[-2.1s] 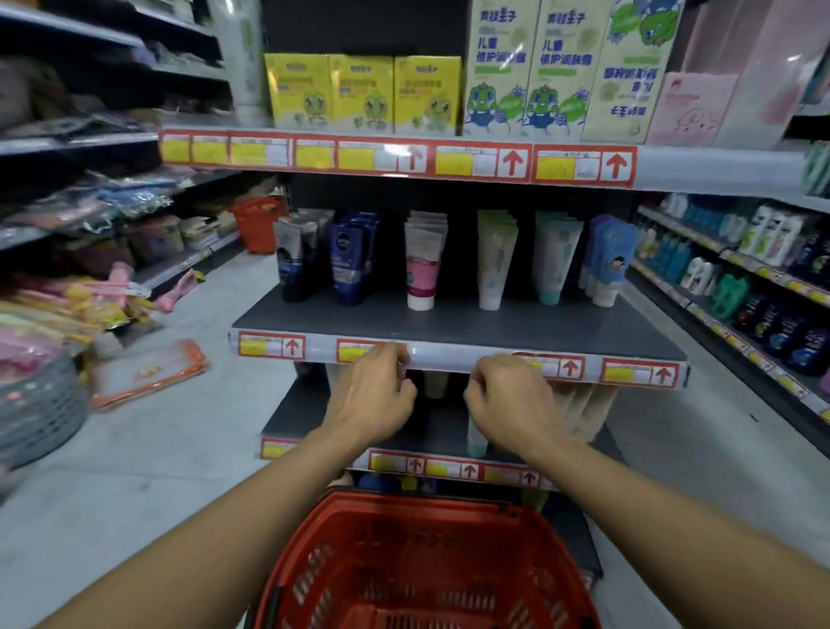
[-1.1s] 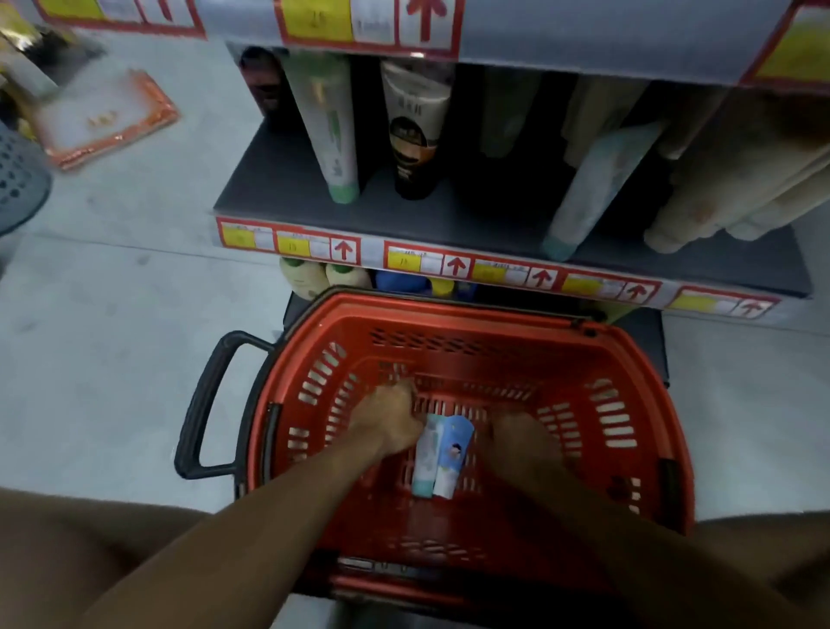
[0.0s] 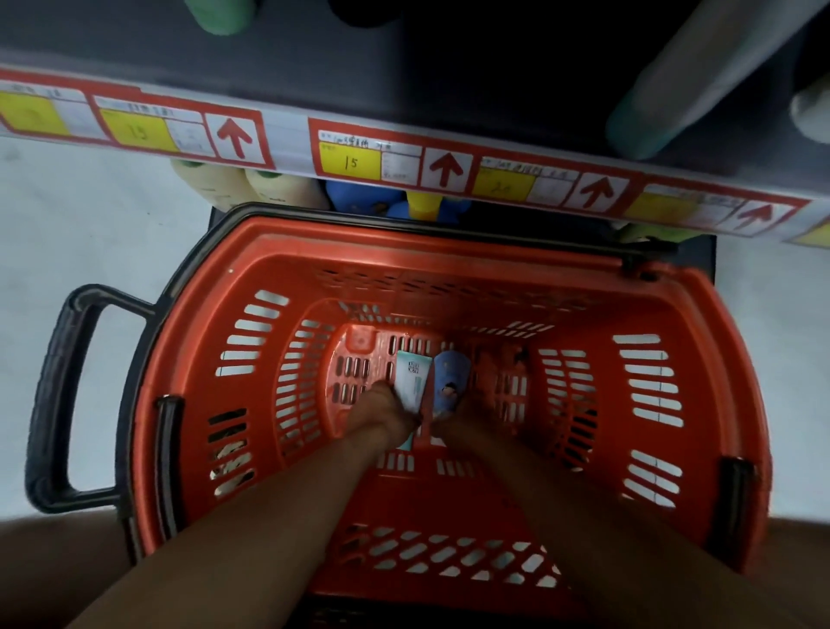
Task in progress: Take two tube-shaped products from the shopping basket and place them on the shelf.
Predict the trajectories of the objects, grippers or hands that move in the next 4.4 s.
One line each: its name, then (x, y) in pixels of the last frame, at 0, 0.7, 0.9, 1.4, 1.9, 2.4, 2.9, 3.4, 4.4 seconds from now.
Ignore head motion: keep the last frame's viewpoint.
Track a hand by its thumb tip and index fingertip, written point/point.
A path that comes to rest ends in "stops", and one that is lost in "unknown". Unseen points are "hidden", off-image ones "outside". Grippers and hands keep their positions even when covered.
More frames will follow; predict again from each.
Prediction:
white tube with teal cap: (410, 393) (455, 364) (513, 369) hidden hidden hidden hidden hidden hidden
light blue cartoon tube: (449, 390) (531, 374) (613, 373) hidden hidden hidden hidden hidden hidden
left hand: (420, 417)/(394, 397) (462, 406)/(428, 377) (512, 409)/(472, 375) unknown
right hand: (438, 410)/(467, 379) (504, 432)/(545, 392) (560, 431)/(622, 401) unknown

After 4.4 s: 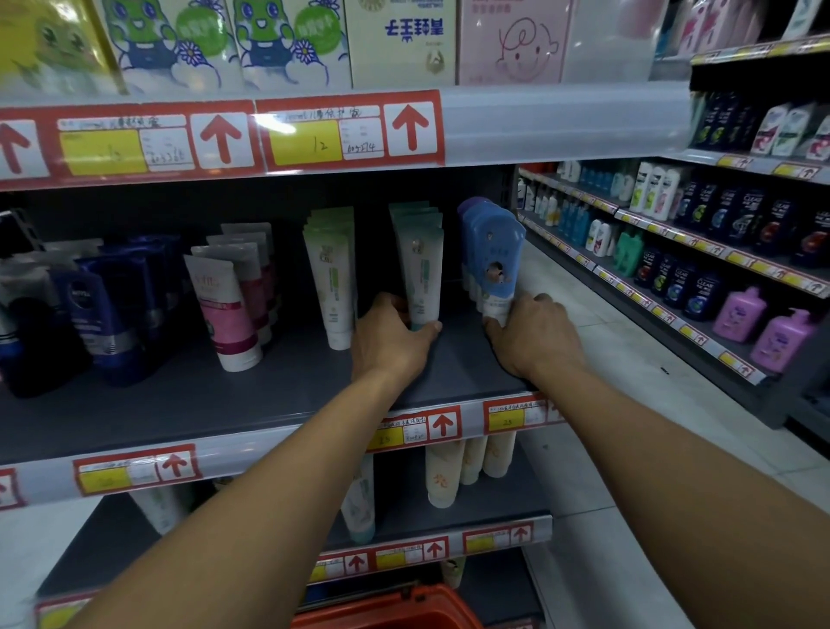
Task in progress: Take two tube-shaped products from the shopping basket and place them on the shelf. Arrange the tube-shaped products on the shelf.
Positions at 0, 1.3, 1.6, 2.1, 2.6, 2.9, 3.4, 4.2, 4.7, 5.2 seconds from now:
silver and navy Softto tube: (10, 345) (10, 345) (10, 345) (10, 345) (16, 321) (25, 327) (26, 328) outside (1, 338) (1, 338)
dark blue Nivea tube: (99, 327) (99, 327) (99, 327) (99, 327) (104, 315) (113, 318) (120, 319) (98, 316) (102, 325) (102, 325)
left hand: (436, 319)/(402, 301) (316, 366)/(319, 344) (153, 378)/(156, 356) outside (36, 380)/outside (57, 371)/(10, 357) (46, 368)/(9, 360) outside (152, 381)/(155, 363) (241, 341)/(194, 330)
right hand: (489, 315)/(520, 309) (424, 353)/(439, 355) (271, 372)/(289, 364) (78, 387)/(123, 354) (52, 373)/(146, 343) (80, 375)/(127, 350) (84, 372)/(139, 352) (82, 351)/(129, 344) (210, 372)/(231, 381) (332, 342)/(366, 328)

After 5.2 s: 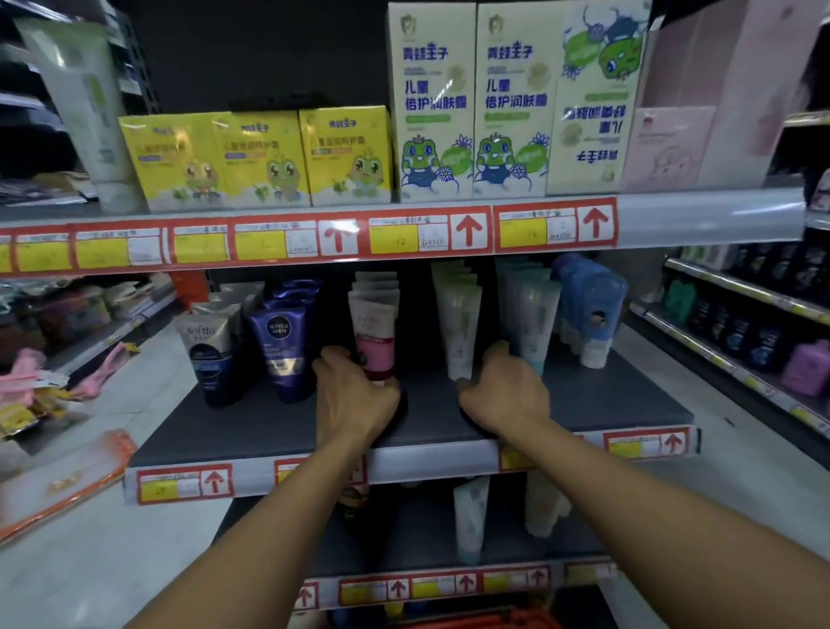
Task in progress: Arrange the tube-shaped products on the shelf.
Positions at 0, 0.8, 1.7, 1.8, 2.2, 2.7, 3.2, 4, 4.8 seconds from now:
left hand: (393, 371)/(353, 360) (399, 378)/(362, 371) (402, 379)/(362, 367) (402, 379)/(362, 367) (402, 381)/(359, 367) (378, 376)/(368, 364) (555, 376)/(520, 347) (553, 365)/(516, 349) (549, 365)/(516, 347)
right hand: (464, 375)/(491, 365) (455, 370)/(482, 367) (456, 370)/(482, 369) (457, 370)/(483, 368) (456, 370)/(481, 369) (503, 361)/(516, 371) (590, 350)/(627, 346) (585, 355)/(612, 351) (589, 356)/(616, 354)

